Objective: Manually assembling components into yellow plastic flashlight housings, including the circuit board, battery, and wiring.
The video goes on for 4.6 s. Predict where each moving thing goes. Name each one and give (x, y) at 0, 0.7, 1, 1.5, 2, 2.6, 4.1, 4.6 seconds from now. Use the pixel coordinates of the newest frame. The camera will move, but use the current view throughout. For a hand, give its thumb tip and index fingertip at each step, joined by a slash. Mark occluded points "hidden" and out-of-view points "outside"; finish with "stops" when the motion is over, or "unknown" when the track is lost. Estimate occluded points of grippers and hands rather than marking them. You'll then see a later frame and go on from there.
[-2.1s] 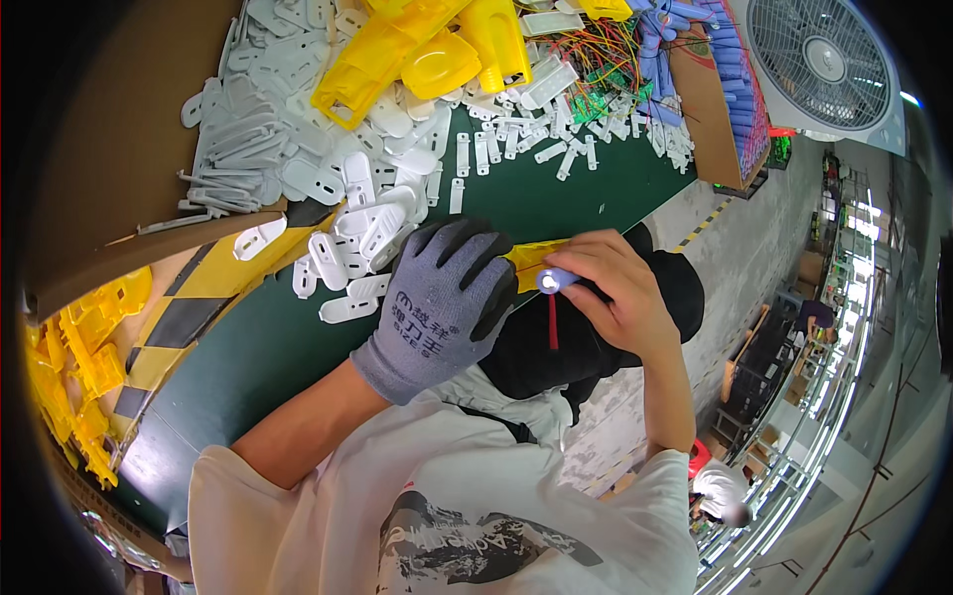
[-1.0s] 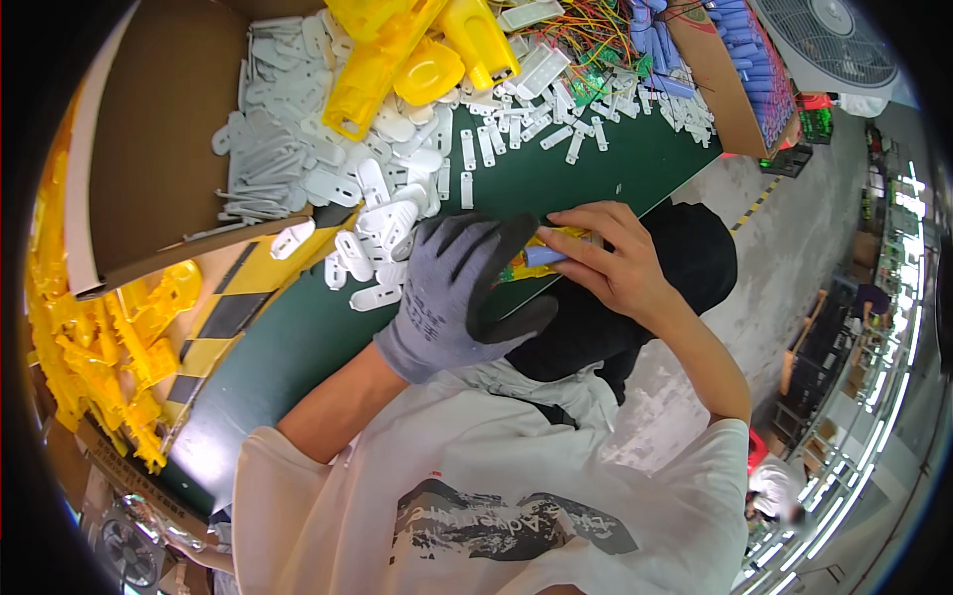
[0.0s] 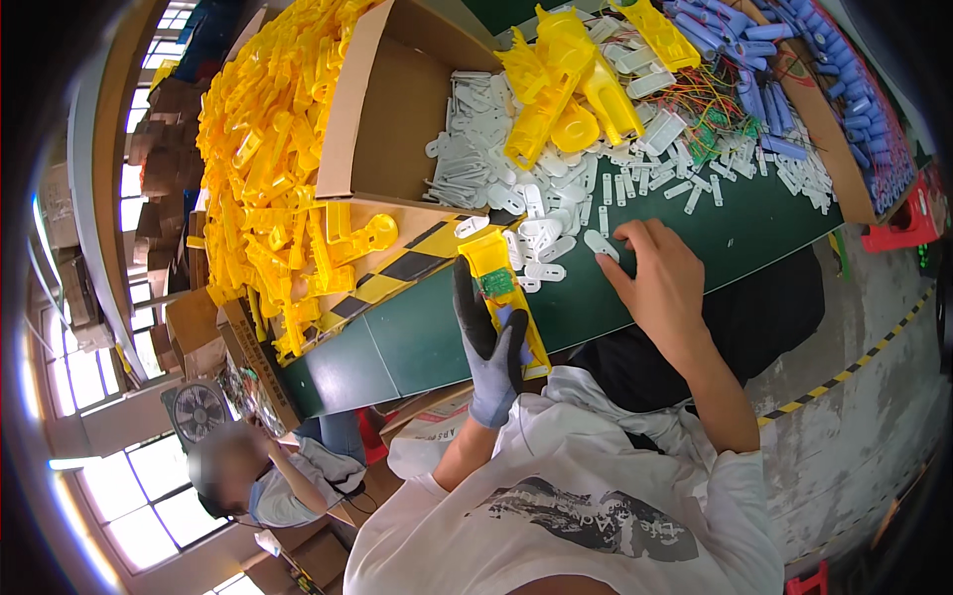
yellow flashlight housing: (503, 302) (659, 291) (674, 292) (673, 296) (679, 291) (673, 283) (663, 272) (664, 269)
blue cylindrical battery: (515, 335) (647, 324) (661, 327) (657, 333) hidden hidden (651, 303) (653, 301)
green circuit board with wires: (496, 283) (668, 265) (686, 271) (683, 276) (687, 278) (689, 274) (675, 246) (678, 244)
small white plastic switch piece: (600, 245) (717, 299) (708, 307) (716, 302) (714, 286) (712, 282) (696, 257) (695, 256)
left hand: (520, 317)/(458, 265) (668, 271)/(676, 254) (684, 272)/(692, 263) (683, 279)/(692, 262) (683, 283)/(690, 262) (677, 282)/(688, 256) (667, 242)/(671, 234) (668, 241)/(674, 235)
right hand: (609, 256)/(626, 241) (725, 302)/(714, 308) (706, 301)/(702, 307) (697, 304)/(708, 299) (693, 304)/(718, 261) (693, 306)/(717, 264) (687, 271)/(697, 268) (695, 263)/(700, 252)

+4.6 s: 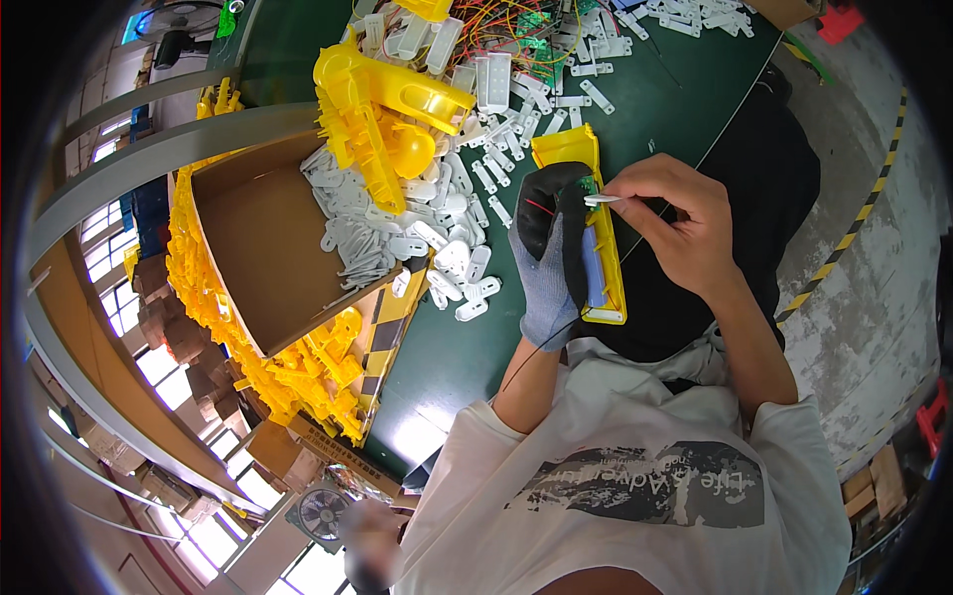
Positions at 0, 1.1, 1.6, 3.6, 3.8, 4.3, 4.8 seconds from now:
yellow flashlight housing: (587, 226) (605, 205) (598, 207) hidden hidden outside outside
blue cylindrical battery: (593, 268) hidden hidden hidden hidden hidden outside
small white plastic switch piece: (603, 199) (615, 175) (606, 175) hidden hidden hidden hidden
left hand: (573, 194)/(580, 180) (594, 192)/(583, 161) (584, 190)/(575, 161) outside outside unknown
right hand: (618, 199)/(615, 185) (630, 202)/(628, 182) (616, 199)/(611, 160) (544, 176)/(553, 173) (547, 173)/(559, 174) (585, 133)/(587, 127) (594, 133)/(599, 129)

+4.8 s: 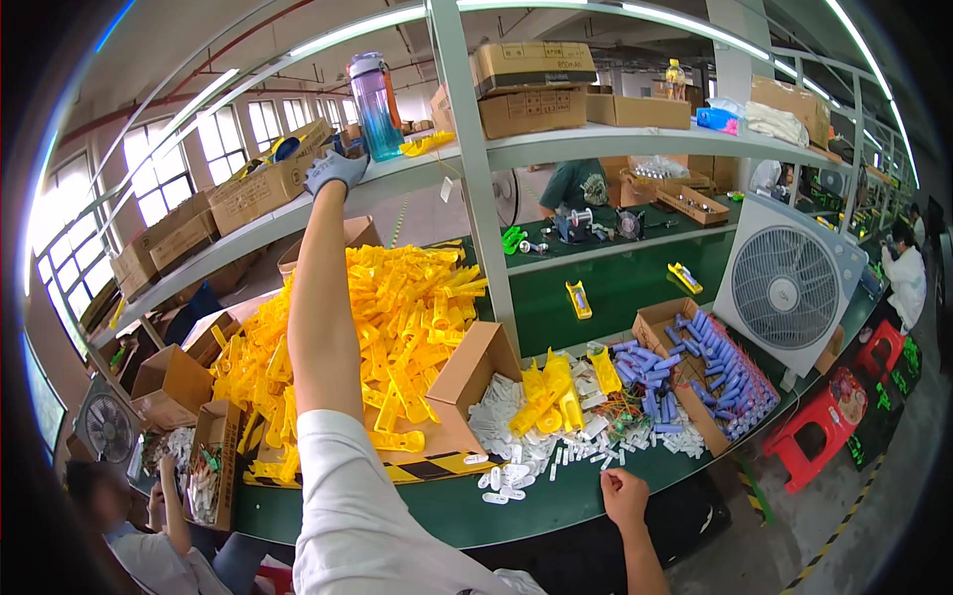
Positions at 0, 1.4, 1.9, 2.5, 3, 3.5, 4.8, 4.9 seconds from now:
black smartphone: (350, 144) (328, 121) (327, 123) (328, 123) (329, 123) (334, 149) hidden hidden
left hand: (365, 157)/(325, 152) (358, 132)/(302, 132) (360, 132)/(300, 133) (359, 133)/(304, 133) (359, 133)/(305, 135) (345, 152)/(321, 161) (532, 387)/(519, 369) (525, 381)/(515, 364)

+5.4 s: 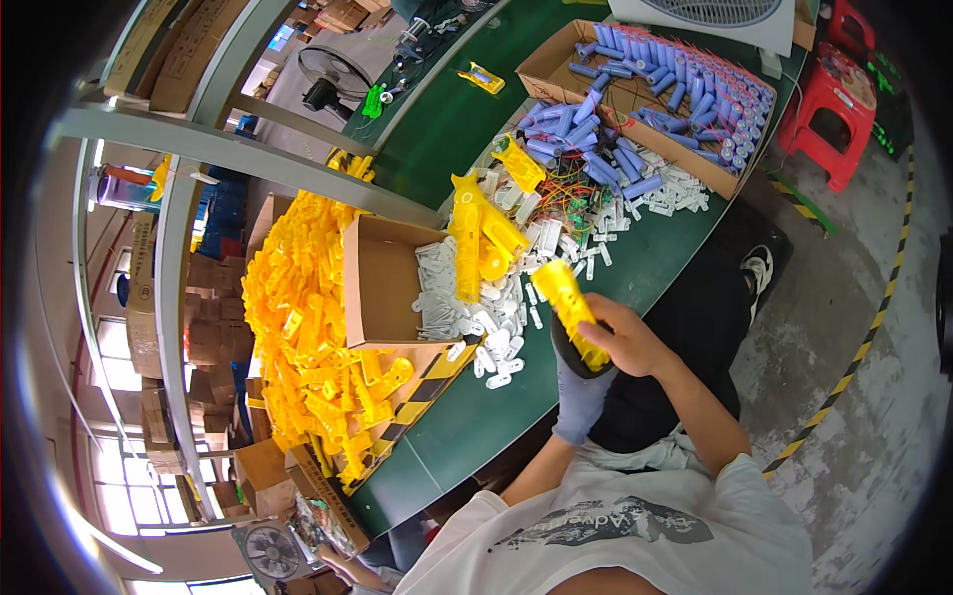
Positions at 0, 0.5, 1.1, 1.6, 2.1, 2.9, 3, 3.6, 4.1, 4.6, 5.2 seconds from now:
yellow flashlight housing: (570, 312) (573, 277) (597, 279) (597, 319) (599, 314) (592, 310) (593, 310) (596, 304) (586, 300) (573, 302) (565, 297)
white LED module with wires and circuit board: hidden hidden hidden hidden hidden hidden hidden (556, 190) (596, 119) (668, 106) (692, 255)
green circuit board with wires: hidden hidden hidden hidden (566, 162) (616, 132) (641, 146) hidden hidden hidden hidden
left hand: (617, 354)/(569, 317) (595, 317)/(570, 288) (589, 319)/(591, 290) (621, 347)/(601, 313) (614, 336)/(612, 317) (612, 332)/(605, 310) (614, 331)/(604, 310) (622, 345)/(597, 305) (609, 325)/(599, 305) (597, 318)/(589, 298) (591, 315)/(582, 299)
right hand: (578, 330)/(566, 313) (564, 157)/(565, 142) (559, 150)/(572, 138) (582, 182)/(580, 162) (568, 170)/(580, 165) (611, 148)/(616, 127) (639, 156)/(647, 135) (595, 176)/(592, 151) (607, 121)/(607, 122) (686, 121)/(687, 102) (714, 267)/(700, 261)

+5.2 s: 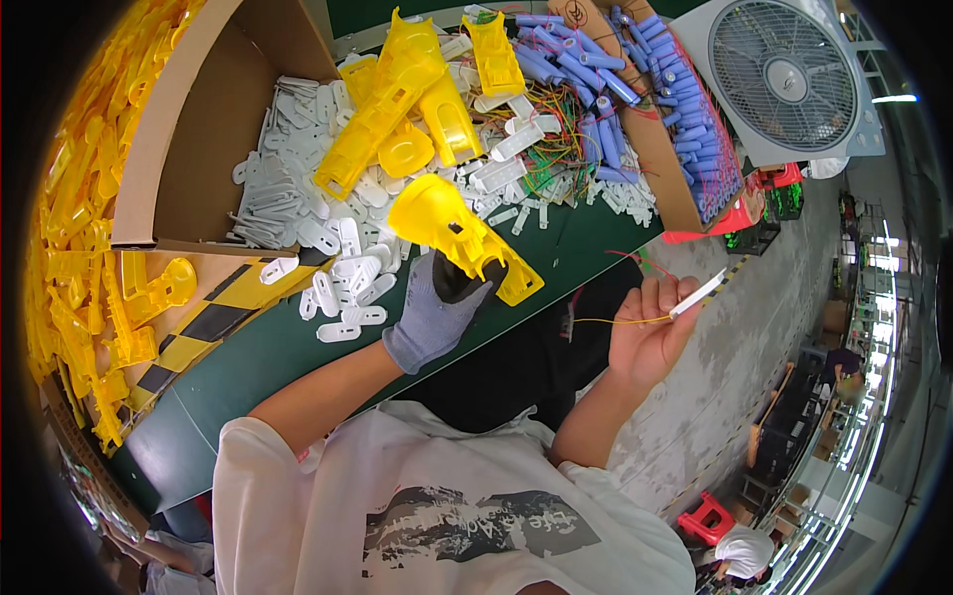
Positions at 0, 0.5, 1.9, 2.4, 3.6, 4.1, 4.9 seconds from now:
yellow flashlight housing: (463, 237) (448, 239) hidden hidden (542, 212) (452, 246) (426, 249)
white LED module with wires and circuit board: (697, 293) (557, 301) (195, 589) (223, 544) hidden hidden hidden
white LED module with wires and circuit board: hidden hidden hidden hidden hidden (517, 145) (701, 127)
left hand: (496, 275)/(483, 248) (486, 277)/(464, 242) (323, 318)/(267, 280) (398, 325)/(361, 280) (545, 272)/(518, 216) (475, 278)/(445, 234) (450, 277)/(423, 242)
right hand: (699, 309)/(679, 292) (561, 318)/(565, 299) outside/(195, 590) (222, 542)/(218, 537) (619, 325)/(610, 301) (577, 210)/(583, 189) (672, 114)/(685, 112)

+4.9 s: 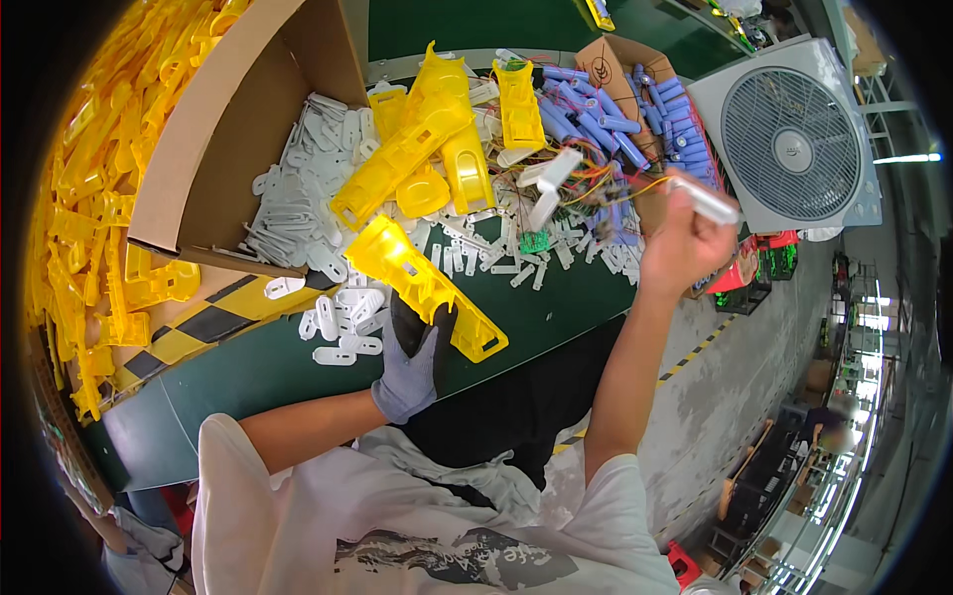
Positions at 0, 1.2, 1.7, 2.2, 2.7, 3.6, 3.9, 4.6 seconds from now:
yellow flashlight housing: (426, 286) (434, 304) (473, 229) (490, 177) (414, 116) (415, 159) (458, 122) (390, 72)
white LED module with wires and circuit board: (703, 198) (700, 190) (601, 184) (567, 167) (548, 80) (473, 156) (482, 172) hidden
left hand: (446, 316)/(424, 278) (456, 335)/(440, 298) (473, 235)/(490, 210) (496, 200)/(499, 157) (435, 118)/(439, 89) (460, 167)/(457, 114) (480, 128)/(459, 99) (439, 97)/(425, 58)
right hand: (677, 183)/(689, 182) (711, 200)/(696, 170) (621, 208)/(590, 193) (589, 207)/(557, 192) (590, 126)/(542, 101) (489, 197)/(486, 177) (513, 211)/(524, 170) (505, 238)/(506, 219)

